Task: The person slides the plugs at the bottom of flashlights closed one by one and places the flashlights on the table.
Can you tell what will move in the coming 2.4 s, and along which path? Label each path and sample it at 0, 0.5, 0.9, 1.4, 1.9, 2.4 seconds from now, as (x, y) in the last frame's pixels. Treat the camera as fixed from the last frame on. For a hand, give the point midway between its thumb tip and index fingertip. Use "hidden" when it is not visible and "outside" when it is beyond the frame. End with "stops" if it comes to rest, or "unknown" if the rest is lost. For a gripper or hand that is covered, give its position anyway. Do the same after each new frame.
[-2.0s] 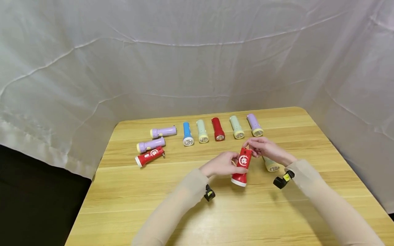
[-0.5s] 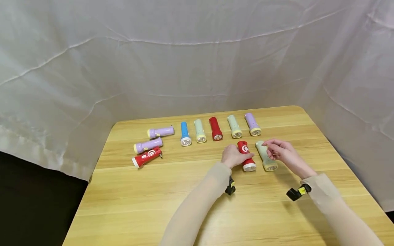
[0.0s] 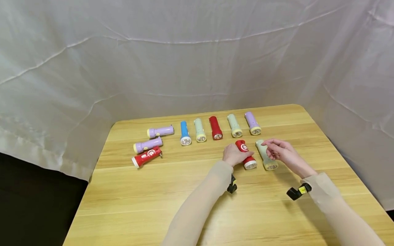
left hand: (247, 152) (246, 154) (246, 156) (247, 157) (236, 151) (216, 146)
right hand: (264, 144) (264, 145) (263, 145) (262, 146) (258, 145) (247, 142)

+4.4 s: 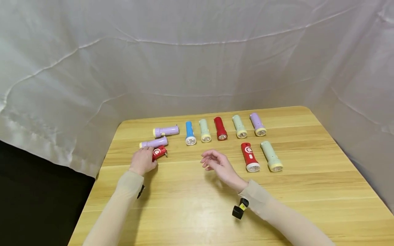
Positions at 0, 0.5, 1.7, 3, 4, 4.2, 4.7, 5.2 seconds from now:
red flashlight with white logo: (153, 155) (153, 156) (170, 155) (191, 156) (198, 160) stops
left hand: (155, 156) (154, 157) (175, 157) (197, 156) (204, 159) (205, 160) stops
right hand: (205, 158) (205, 159) (210, 159) (216, 148) (211, 151) stops

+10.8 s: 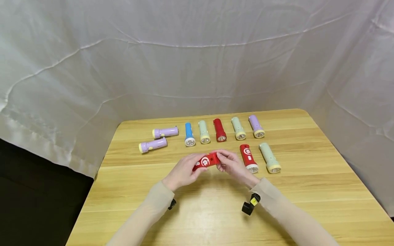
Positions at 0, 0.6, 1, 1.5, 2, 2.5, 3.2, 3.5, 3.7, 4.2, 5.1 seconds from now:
red flashlight with white logo: (203, 163) (205, 163) (206, 163) (205, 164) (206, 163) (209, 164) (217, 161) (221, 157) (222, 155) (225, 155) (227, 159)
left hand: (209, 162) (211, 161) (212, 162) (211, 164) (213, 164) (215, 164) (223, 160) (226, 157) (227, 155) (230, 155) (231, 159)
right hand: (214, 154) (216, 154) (218, 156) (219, 158) (219, 156) (220, 152) (234, 151) (243, 149) (249, 148) (254, 149) (252, 153)

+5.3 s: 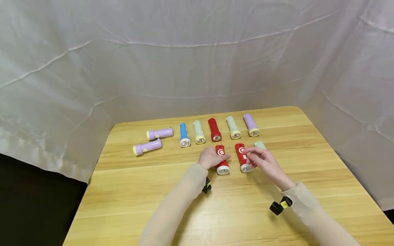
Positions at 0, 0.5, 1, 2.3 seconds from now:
left hand: (226, 158) (226, 157) (224, 160) (216, 158)

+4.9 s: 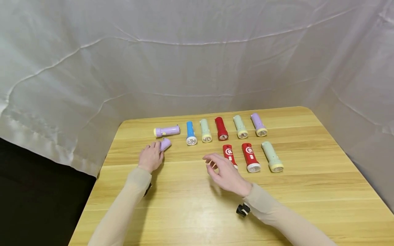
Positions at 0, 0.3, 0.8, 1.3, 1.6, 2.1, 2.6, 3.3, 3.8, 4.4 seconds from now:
purple flashlight with yellow rim: (158, 149) (162, 152) (172, 154) (188, 153) (192, 153) (197, 155) (202, 157) (204, 159) (204, 160) (203, 156)
left hand: (162, 148) (166, 150) (177, 151) (193, 151) (198, 153) (202, 154) (207, 156) (210, 163) (209, 162) (209, 155)
right hand: (206, 162) (206, 163) (207, 161) (210, 155) (215, 153) (216, 150) (214, 149) (214, 151) (215, 152) (216, 147)

